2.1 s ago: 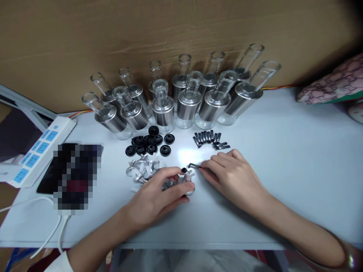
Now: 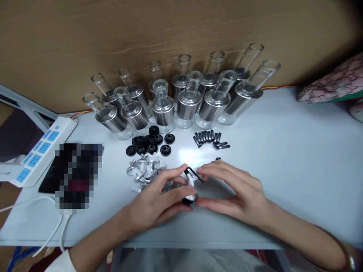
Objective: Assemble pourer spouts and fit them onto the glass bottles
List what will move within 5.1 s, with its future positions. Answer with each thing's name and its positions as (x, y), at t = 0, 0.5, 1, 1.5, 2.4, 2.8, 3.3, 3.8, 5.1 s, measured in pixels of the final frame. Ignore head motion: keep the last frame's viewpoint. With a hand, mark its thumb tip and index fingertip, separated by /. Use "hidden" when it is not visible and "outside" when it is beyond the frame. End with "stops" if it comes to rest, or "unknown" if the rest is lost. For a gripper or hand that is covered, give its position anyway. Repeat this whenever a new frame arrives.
silver pourer spout with black stopper: (190, 189) (189, 189) (191, 188) (193, 189) (198, 191) (184, 169) (183, 156) (180, 158) (227, 160)
black spout lever: (194, 173) (188, 172) (189, 170) (182, 177) (186, 181) (176, 180) (174, 157) (174, 157) (228, 134)
left hand: (188, 207)/(193, 192) (190, 210)/(192, 192) (187, 202)/(191, 188) (174, 183)/(179, 175) (186, 193)/(182, 180) (169, 184)/(179, 190) (171, 180)/(179, 182) (176, 184)/(182, 181) (167, 105)/(164, 75)
right hand: (200, 196)/(199, 180) (199, 195)/(192, 181) (203, 190)/(196, 189) (206, 186)/(195, 185) (197, 199)/(195, 186) (197, 197)/(196, 184) (198, 176)/(191, 167) (189, 164)/(180, 155) (216, 166)/(212, 153)

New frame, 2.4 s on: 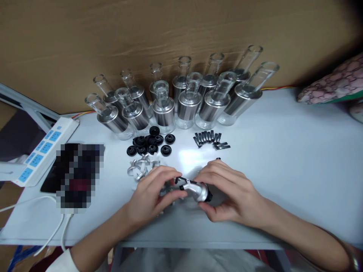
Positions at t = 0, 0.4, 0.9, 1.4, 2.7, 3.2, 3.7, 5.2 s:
silver pourer spout with black stopper: (198, 190) (184, 169) (183, 156) (181, 158) (226, 159) (255, 141) (284, 129) (216, 130)
black spout lever: (186, 181) (176, 179) (175, 157) (174, 158) (227, 134) (271, 118) (328, 96) (223, 104)
glass bottle with steel sleeve: (164, 111) (164, 111) (164, 111) (164, 111) (164, 114) (184, 155) (200, 175) (195, 174)
left hand: (186, 193)/(183, 180) (169, 183)/(179, 190) (171, 180)/(180, 182) (176, 184)/(183, 181) (167, 105)/(165, 76) (197, 128)/(177, 98) (221, 168)/(206, 131) (215, 162)/(205, 128)
right hand: (197, 198)/(195, 185) (197, 197)/(196, 183) (198, 176)/(191, 167) (190, 164)/(180, 155) (216, 166)/(211, 153) (241, 153)/(243, 137) (263, 145)/(272, 118) (213, 150)/(211, 126)

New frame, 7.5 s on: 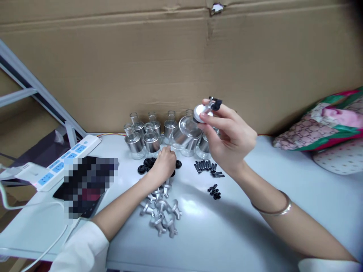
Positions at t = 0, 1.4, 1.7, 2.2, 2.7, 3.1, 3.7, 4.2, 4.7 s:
silver pourer spout with black stopper: (203, 112) (172, 126) (173, 127) stops
black spout lever: (215, 104) (172, 120) stops
glass bottle with steel sleeve: (188, 134) (171, 143) stops
black rubber stopper: hidden (185, 187) (186, 175) (188, 151) (182, 170) (180, 171) stops
right hand: (202, 124)/(198, 120) (173, 132)/(169, 130) (175, 135)/(171, 130) (186, 156)/(187, 149) (190, 174)/(182, 171) (188, 173)/(179, 169) (185, 173)/(179, 169) (186, 189)/(177, 190) (182, 207)/(181, 208)

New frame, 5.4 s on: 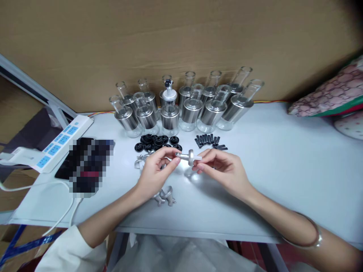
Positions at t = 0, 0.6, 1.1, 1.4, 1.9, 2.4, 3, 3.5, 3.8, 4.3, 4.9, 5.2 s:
silver pourer spout: (188, 157) (195, 174) (195, 172) (192, 173) (191, 172) (190, 171) (193, 175) (195, 176) stops
small black spout tip: hidden hidden hidden hidden (217, 158) (216, 156) (200, 161) (200, 165) stops
left hand: (179, 160)/(180, 156) (195, 184)/(192, 154) (192, 183)/(195, 169) (190, 182)/(194, 173) (188, 177)/(191, 172) (186, 177)/(190, 172) (191, 184)/(193, 175) (190, 185)/(194, 177) (190, 186)/(194, 178) (189, 185)/(195, 178) (191, 190)/(197, 178) (185, 182)/(196, 178)
right hand: (197, 165)/(200, 168) (199, 171)/(196, 171) (200, 172)/(196, 174) (196, 177)/(191, 178) (225, 156)/(218, 158) (221, 156)/(217, 159) (203, 165)/(191, 155) (203, 168)/(191, 158) (202, 169)/(190, 159) (204, 165)/(187, 164) (204, 166)/(192, 171) (202, 163)/(192, 172)

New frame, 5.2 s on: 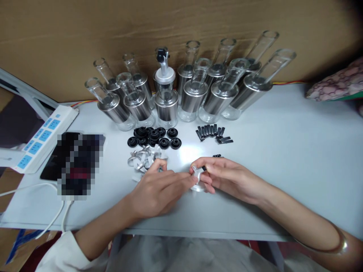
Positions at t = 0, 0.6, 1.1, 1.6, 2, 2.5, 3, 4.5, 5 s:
silver pourer spout: (198, 180) (195, 175) (198, 168) (202, 159) (199, 159) (196, 169) (194, 172) (192, 187) (191, 188)
small black spout tip: (204, 168) hidden hidden hidden hidden hidden hidden hidden (191, 196)
black rubber stopper: (154, 134) (154, 134) (154, 134) (156, 135) (178, 158) (185, 170) (186, 172) (189, 181) (191, 180)
left hand: (184, 186)/(198, 182) (175, 170)/(183, 157) (160, 149)/(160, 138) (157, 150)/(163, 143) (168, 165)/(179, 169) (180, 177)/(183, 167) (178, 176)/(181, 175) (184, 187)/(187, 185) (187, 188)/(191, 176)
right hand: (206, 166)/(193, 173) (199, 171)/(196, 170) (203, 162)/(199, 163) (210, 155)/(204, 155) (208, 157)/(203, 156) (203, 168)/(203, 167) (202, 173)/(204, 173) (195, 185)/(188, 175) (199, 186)/(195, 177)

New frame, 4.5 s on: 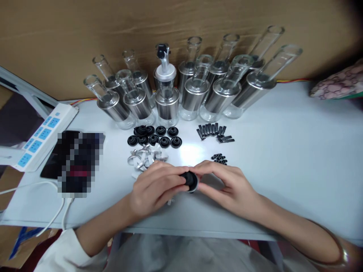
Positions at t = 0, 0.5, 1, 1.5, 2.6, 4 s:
silver pourer spout: (193, 187) (192, 188) (196, 196) (197, 203) (196, 196) (192, 196)
small black spout tip: hidden (192, 196) (196, 204) (198, 210) (197, 207) (189, 206)
black rubber stopper: (190, 181) (192, 179) (197, 187) (196, 194) (195, 186) (194, 186)
left hand: (185, 186)/(188, 185) (188, 188)/(191, 176) (193, 197)/(193, 184) (194, 200)/(191, 189) (191, 193)/(193, 186) (185, 188)/(194, 186)
right hand: (196, 184)/(189, 174) (199, 185)/(195, 176) (206, 187)/(200, 188) (204, 189)/(198, 193) (202, 186)/(199, 182) (198, 194)/(200, 185)

